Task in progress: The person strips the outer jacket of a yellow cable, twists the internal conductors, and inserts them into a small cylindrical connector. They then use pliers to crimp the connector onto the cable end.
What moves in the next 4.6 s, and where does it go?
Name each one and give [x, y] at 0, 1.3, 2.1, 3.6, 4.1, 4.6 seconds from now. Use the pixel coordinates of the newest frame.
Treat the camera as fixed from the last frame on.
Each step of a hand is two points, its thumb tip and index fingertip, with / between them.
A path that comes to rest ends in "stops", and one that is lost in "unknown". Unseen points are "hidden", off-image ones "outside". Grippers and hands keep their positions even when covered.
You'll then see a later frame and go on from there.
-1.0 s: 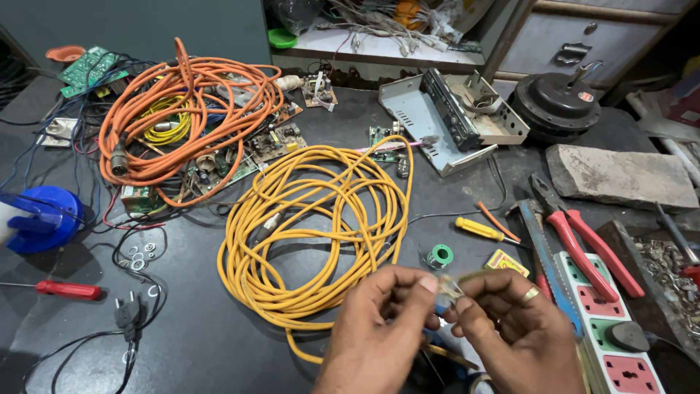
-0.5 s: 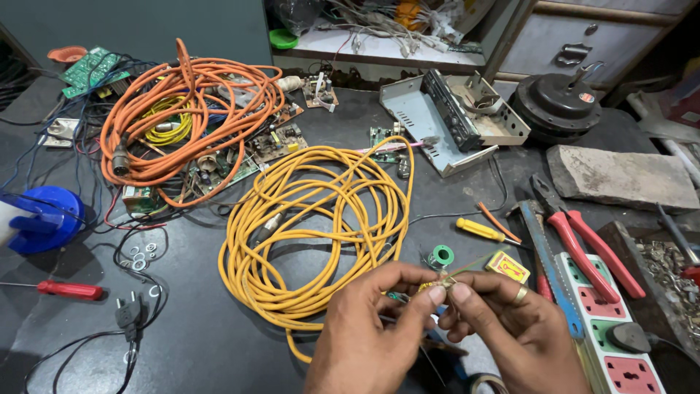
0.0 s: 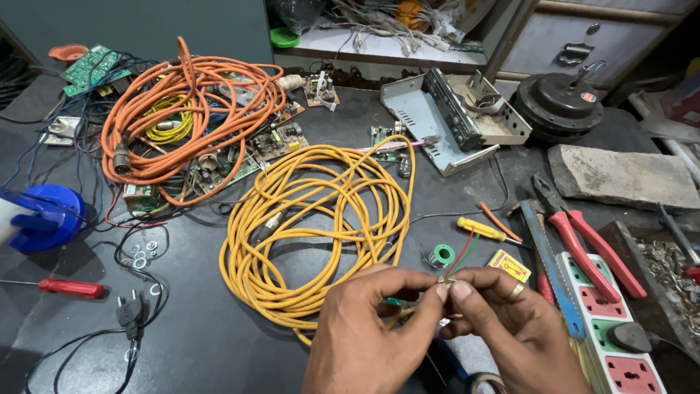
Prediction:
left hand: [439, 294]/[432, 281] [429, 293]/[419, 284] [435, 288]/[429, 284] [429, 298]/[428, 292] [433, 297]/[435, 286] [426, 302]/[423, 287]
right hand: [464, 295]/[448, 283] [457, 301]/[441, 281] [466, 297]/[457, 291] [456, 302]/[449, 295] [461, 288]/[461, 271] [453, 307]/[451, 285]

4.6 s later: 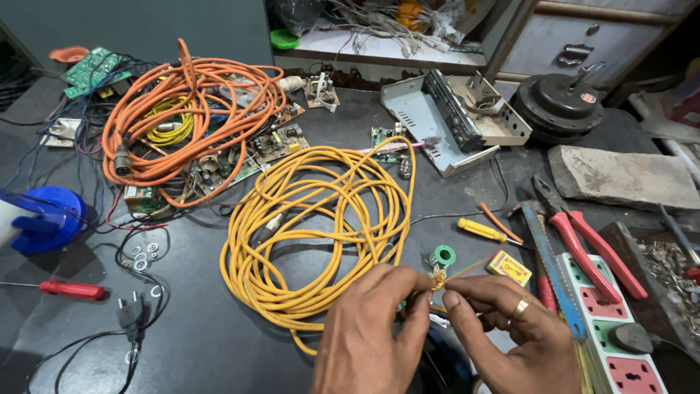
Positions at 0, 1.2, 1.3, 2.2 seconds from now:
small connector with red and green wires: [439, 283] [456, 288] [456, 288] [442, 286]
left hand: [424, 301]/[421, 286] [439, 309]/[443, 294] [440, 305]/[440, 291] [432, 281]/[432, 286]
right hand: [451, 306]/[449, 284] [469, 294]/[473, 284] [468, 290]/[473, 280] [452, 297]/[454, 277]

